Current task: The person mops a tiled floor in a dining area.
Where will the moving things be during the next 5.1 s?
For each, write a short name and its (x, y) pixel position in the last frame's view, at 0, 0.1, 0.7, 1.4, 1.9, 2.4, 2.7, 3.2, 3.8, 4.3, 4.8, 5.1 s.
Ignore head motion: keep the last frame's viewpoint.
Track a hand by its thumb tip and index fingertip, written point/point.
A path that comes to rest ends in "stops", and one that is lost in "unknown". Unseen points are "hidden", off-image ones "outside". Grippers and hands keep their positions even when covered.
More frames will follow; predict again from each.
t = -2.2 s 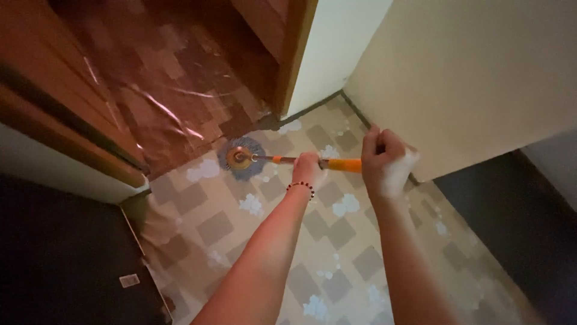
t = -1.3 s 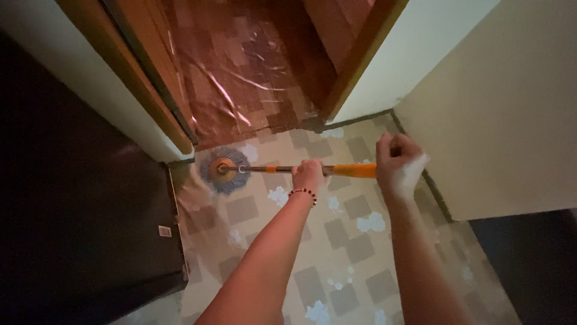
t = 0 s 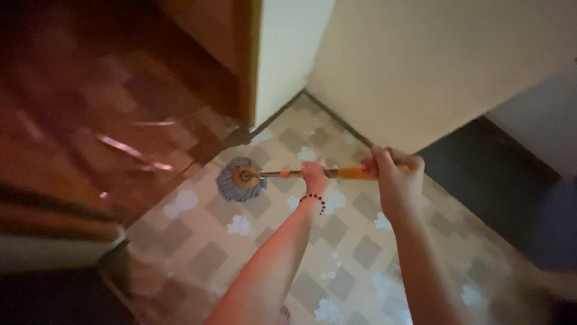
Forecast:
spin mop with orange handle and grey head: (286, 173) (299, 168) (330, 138) (239, 178) (199, 205) (237, 195) (285, 159) (346, 157) (352, 177) (355, 166) (316, 204) (288, 242)
left hand: (319, 159)/(320, 164) (346, 169)/(335, 171) (353, 160)/(352, 158) (301, 171)/(296, 170) (267, 186)/(266, 181) (295, 173)/(296, 172) (328, 154)/(326, 161) (375, 172)/(363, 173) (371, 178)/(366, 191) (371, 194)/(371, 193) (375, 206)/(363, 210) (353, 224)/(344, 227)
right hand: (375, 149)/(368, 163) (383, 153)/(374, 166) (393, 161)/(394, 174) (350, 125)/(362, 134) (301, 136)/(300, 153) (331, 126)/(327, 145) (371, 131)/(365, 150) (407, 163)/(393, 181) (390, 200)/(392, 206) (403, 208)/(396, 214) (433, 211)/(422, 227) (414, 220)/(413, 245)

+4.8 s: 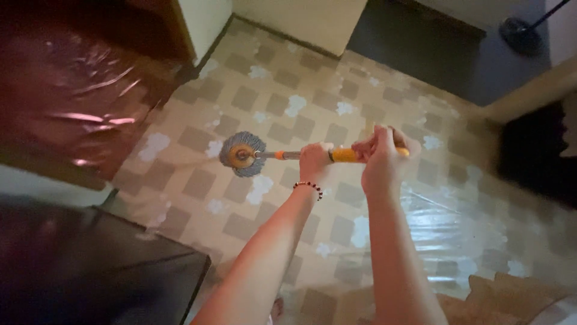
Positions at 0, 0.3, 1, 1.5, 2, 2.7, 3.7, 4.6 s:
spin mop with orange handle and grey head: (280, 155) (259, 197) (343, 168) (352, 170) (344, 178) (343, 205) (350, 131) (359, 208)
left hand: (341, 150)/(331, 157) (323, 171)/(316, 177) (359, 181)/(352, 181) (370, 221)/(367, 195) (343, 229)/(348, 226) (339, 250)/(342, 256) (266, 222)/(265, 225) (338, 247)/(339, 256)
right hand: (382, 125)/(374, 142) (363, 134)/(366, 156) (376, 192)/(364, 201) (380, 223)/(382, 213) (353, 231)/(353, 220) (343, 266)/(343, 258) (352, 172)/(352, 168) (352, 265)/(354, 259)

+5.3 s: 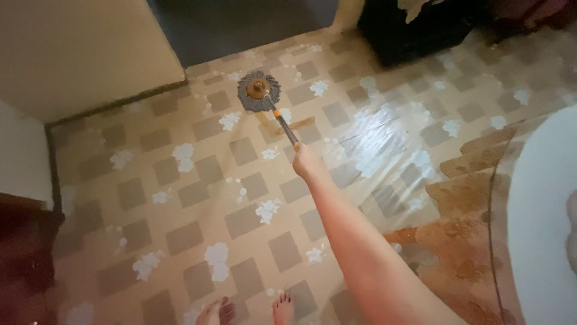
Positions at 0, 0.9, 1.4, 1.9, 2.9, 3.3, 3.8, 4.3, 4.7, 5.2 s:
spin mop with orange handle and grey head: (278, 115) (339, 215) (274, 135) (298, 162) (291, 159) (307, 162) (329, 205) (318, 167) (305, 142) (348, 196)
left hand: (221, 293)/(228, 294) outside outside unknown
right hand: (300, 152)/(299, 148) (380, 287)/(377, 279) (288, 177)/(288, 175) (328, 209)/(327, 206) (309, 207)/(307, 196) (321, 207)/(317, 205) (351, 273)/(351, 262) (330, 215)/(333, 211) (319, 187)/(321, 174) (367, 260)/(359, 263)

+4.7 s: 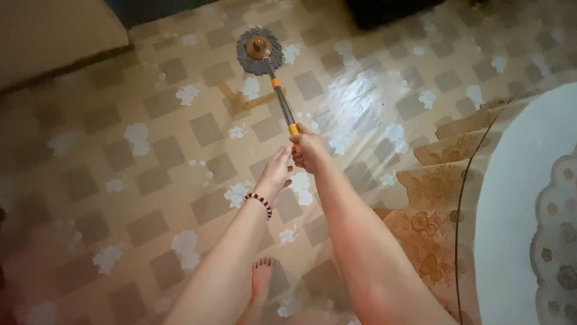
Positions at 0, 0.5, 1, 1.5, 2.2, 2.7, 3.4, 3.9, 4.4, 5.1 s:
spin mop with orange handle and grey head: (276, 83) (327, 149) (341, 167) (346, 66) (352, 140) (343, 173) (356, 193) (314, 264) (279, 200) (298, 223)
left hand: (289, 148)/(288, 146) (351, 214)/(346, 215) (351, 225)/(344, 234) (291, 171)/(289, 180) (341, 189)/(333, 191) (338, 215)/(325, 212) (325, 252)/(320, 256) (347, 299)/(348, 306) (284, 293)/(289, 286) outside
right hand: (293, 139)/(297, 123) (344, 219)/(335, 222) (346, 255)/(353, 235) (342, 120)/(344, 113) (347, 214)/(353, 199) (326, 238)/(326, 228) (356, 268)/(363, 244) outside (295, 266)/(299, 250) (324, 284)/(324, 275)

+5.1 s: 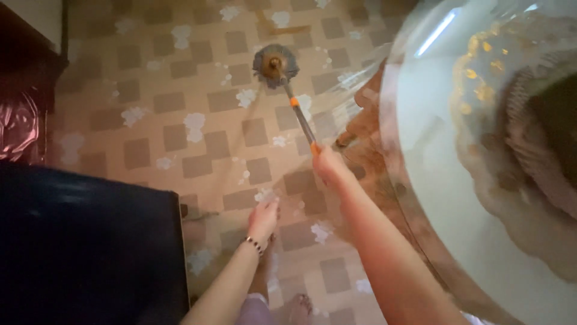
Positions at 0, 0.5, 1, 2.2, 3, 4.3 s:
spin mop with orange handle and grey head: (294, 102) (333, 162) (314, 118) (299, 161) (226, 137) (256, 192)
left hand: (276, 199)/(278, 206) (360, 194)/(344, 191) (322, 187)/(319, 191) (339, 188)/(324, 186) (265, 177)/(256, 171) (310, 223)/(307, 210)
right hand: (313, 149)/(314, 151) (385, 233)/(374, 212) (334, 174)/(335, 163) (357, 233)/(353, 216) (268, 191)/(266, 179) (339, 248)/(327, 228)

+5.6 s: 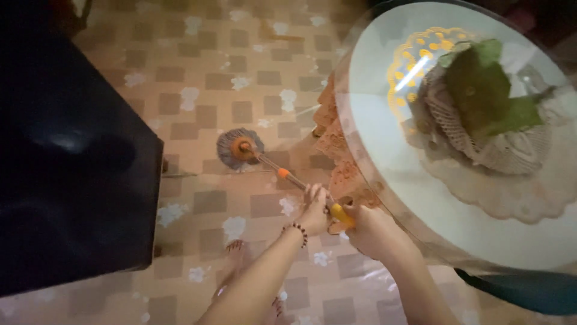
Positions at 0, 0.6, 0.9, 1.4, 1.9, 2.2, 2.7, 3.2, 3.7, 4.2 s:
spin mop with orange handle and grey head: (283, 173) (242, 119) (211, 75) (225, 119) (256, 161) (244, 177) (257, 133) (277, 98) (288, 153) (291, 171)
left hand: (331, 215)/(328, 196) (267, 180)/(264, 159) (195, 191)/(182, 171) (196, 208)/(184, 194) (278, 198)/(278, 194) (270, 202)/(273, 207) (251, 178)/(256, 183) (220, 178)/(222, 189) (269, 192)/(270, 198) (294, 209)/(297, 221)
right hand: (346, 232)/(345, 216) (255, 171)/(258, 165) (221, 117)/(225, 117) (245, 165)/(250, 168) (278, 214)/(280, 212) (250, 233)/(254, 239) (253, 169)/(259, 171) (281, 135)/(284, 135) (298, 210)/(302, 201) (297, 222)/(298, 222)

